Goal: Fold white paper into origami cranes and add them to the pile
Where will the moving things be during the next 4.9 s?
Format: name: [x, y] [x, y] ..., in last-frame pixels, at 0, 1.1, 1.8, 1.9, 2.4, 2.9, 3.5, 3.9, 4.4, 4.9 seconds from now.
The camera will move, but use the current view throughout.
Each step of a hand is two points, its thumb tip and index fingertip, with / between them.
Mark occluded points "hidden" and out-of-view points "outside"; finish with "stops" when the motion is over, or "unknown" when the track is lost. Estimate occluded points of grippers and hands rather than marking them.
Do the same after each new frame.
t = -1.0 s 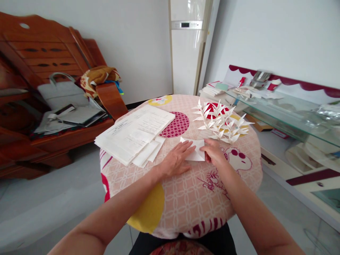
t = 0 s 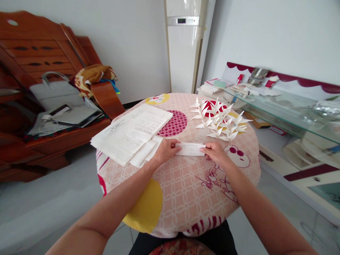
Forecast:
small white paper square: [190, 149] [190, 149] [190, 149] [190, 149] [190, 148] [190, 149] [190, 148] [189, 150] [188, 148] [192, 159]
left hand: [180, 148]/[182, 147] [178, 146]/[176, 137] [178, 146]/[184, 142] [180, 146]/[185, 148] [185, 151]/[191, 151] [186, 153]/[191, 149] [179, 152]/[180, 136] [179, 152]/[182, 134] [182, 149]/[189, 144] [178, 168]/[192, 163]
right hand: [201, 149]/[200, 153] [200, 148]/[197, 149] [200, 148]/[197, 149] [201, 148]/[197, 149] [196, 149]/[192, 150] [196, 153]/[193, 154] [206, 145]/[202, 142] [198, 150]/[190, 140] [197, 145]/[194, 145] [205, 164]/[194, 164]

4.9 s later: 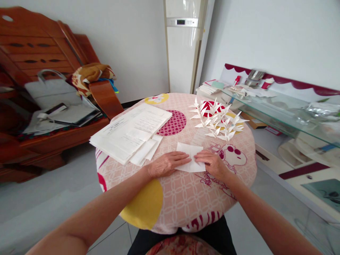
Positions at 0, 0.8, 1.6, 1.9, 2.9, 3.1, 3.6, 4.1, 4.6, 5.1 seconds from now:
small white paper square: [191, 157] [190, 149] [190, 151] [189, 151] [192, 151] [190, 150] [189, 151] [189, 150] [190, 139] [184, 137]
left hand: [178, 166]/[191, 162] [180, 147]/[176, 152] [178, 149]/[177, 140] [178, 148]/[177, 139] [181, 157]/[192, 156] [181, 157]/[193, 158] [180, 157]/[188, 160] [167, 153]/[173, 154] [181, 136]/[181, 128] [175, 130]/[174, 125]
right hand: [204, 162]/[193, 163] [200, 151]/[197, 150] [201, 152]/[198, 150] [200, 151]/[198, 149] [200, 148]/[198, 149] [194, 154]/[191, 156] [197, 157]/[195, 158] [209, 154]/[206, 154] [201, 133]/[200, 136] [193, 134]/[194, 138]

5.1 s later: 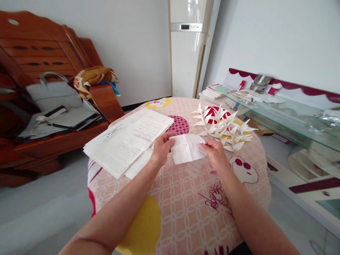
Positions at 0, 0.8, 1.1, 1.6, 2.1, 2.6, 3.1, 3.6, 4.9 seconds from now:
small white paper square: [188, 148] [186, 154] [186, 156] [185, 155] [183, 153] [185, 151] [185, 149] [188, 157] [187, 156]
left hand: [177, 139]/[176, 133] [183, 148]/[180, 145] [182, 152]/[181, 148] [181, 151]/[180, 146] [182, 147]/[182, 145] [187, 148]/[186, 146] [186, 148]/[187, 146] [187, 150]/[189, 151] [187, 149]/[187, 149]
right hand: [198, 145]/[199, 148] [194, 152]/[193, 148] [194, 153]/[192, 150] [194, 152]/[190, 153] [195, 152]/[194, 157] [194, 151]/[191, 153] [192, 151]/[189, 152] stops

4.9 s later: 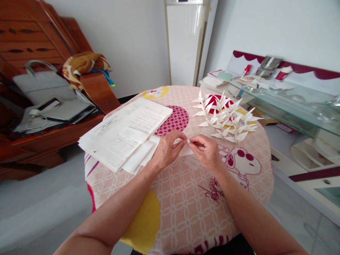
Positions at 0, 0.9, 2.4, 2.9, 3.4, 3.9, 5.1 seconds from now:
left hand: [185, 140]/[187, 141] [187, 142]/[188, 143] [186, 148]/[184, 143] [182, 147]/[183, 146] [182, 149]/[186, 148] [181, 150]/[191, 151] [180, 158]/[191, 156]
right hand: [190, 144]/[189, 144] [190, 144]/[189, 146] [190, 148]/[191, 150] [194, 147]/[200, 156] [194, 151]/[198, 156] [194, 152]/[196, 155] [195, 153]/[195, 154]

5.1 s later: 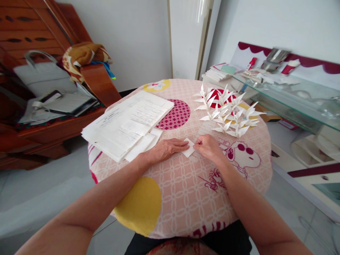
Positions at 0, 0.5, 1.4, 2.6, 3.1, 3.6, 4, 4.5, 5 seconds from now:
left hand: [180, 150]/[191, 149] [178, 151]/[190, 148] [178, 155]/[191, 154] [182, 145]/[185, 135] [182, 138]/[187, 134] [186, 151]/[190, 151] [188, 150]/[190, 153] [187, 148]/[188, 151] [183, 149]/[183, 153]
right hand: [195, 146]/[195, 147] [196, 146]/[195, 148] [194, 146]/[184, 146] [191, 145]/[185, 138] [192, 143]/[188, 138] [194, 144]/[190, 148] [197, 150]/[192, 152] stops

